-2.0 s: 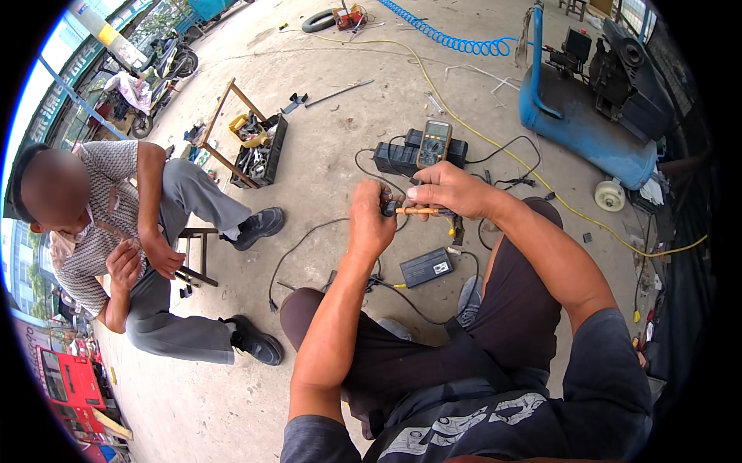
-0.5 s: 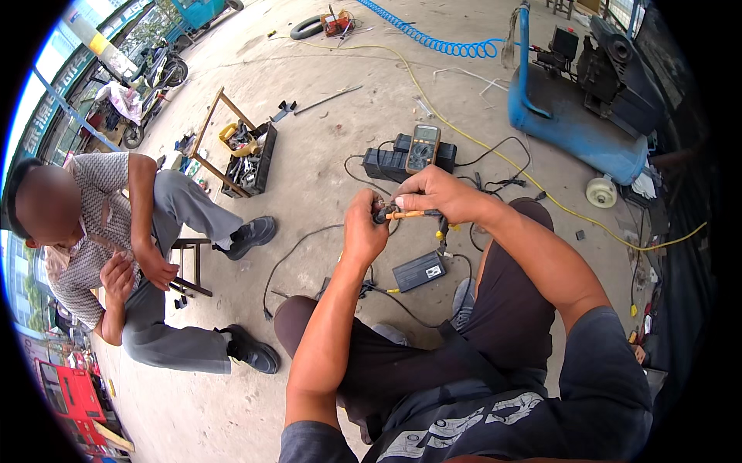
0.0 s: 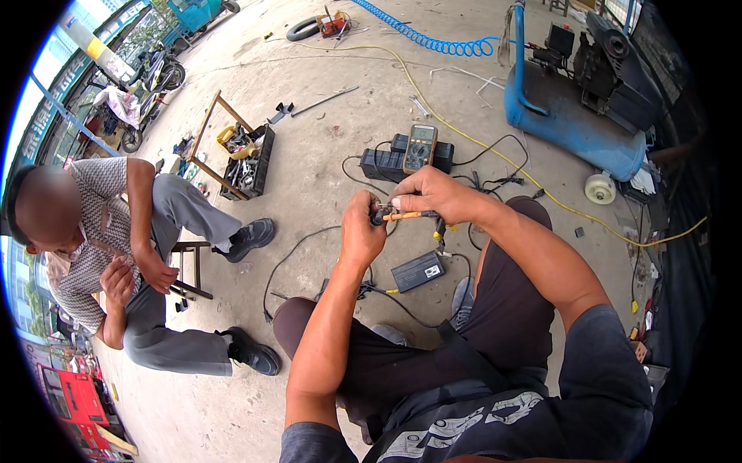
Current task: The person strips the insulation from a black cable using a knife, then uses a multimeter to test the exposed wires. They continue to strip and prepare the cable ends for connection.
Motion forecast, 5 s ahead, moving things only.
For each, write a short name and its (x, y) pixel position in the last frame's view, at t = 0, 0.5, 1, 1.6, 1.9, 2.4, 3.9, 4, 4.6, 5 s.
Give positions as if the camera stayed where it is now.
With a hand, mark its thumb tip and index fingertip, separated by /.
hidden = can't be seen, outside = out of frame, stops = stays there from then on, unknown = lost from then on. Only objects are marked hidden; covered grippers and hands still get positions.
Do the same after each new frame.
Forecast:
right hand: (395, 206)/(393, 207) (395, 205)/(395, 208) (395, 204)/(393, 205) (394, 203)/(394, 206) (396, 203)/(396, 207) (396, 203)/(397, 205) (403, 210)/(399, 209) (409, 209)/(402, 207) (410, 214)/(404, 214) (404, 214)/(397, 214)

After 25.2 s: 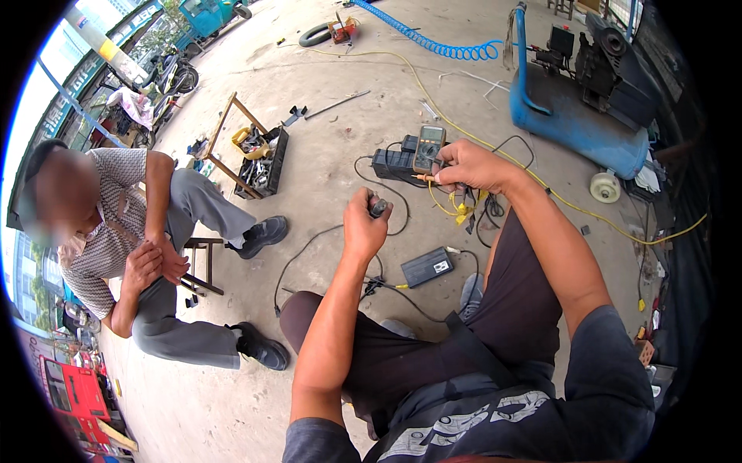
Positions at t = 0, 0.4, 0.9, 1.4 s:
black cable with connector plug: (378, 208) (366, 212) (356, 208) (323, 198)
orange and black multimeter test probes: (434, 179) (454, 180) (446, 191) (435, 208)
left hand: (388, 208)/(374, 208) (394, 203)/(373, 203) (380, 210)/(356, 206) (333, 199)/(303, 180)
right hand: (442, 183)/(441, 183) (470, 182)/(468, 176) (423, 191)/(417, 186) (423, 191)/(420, 186)

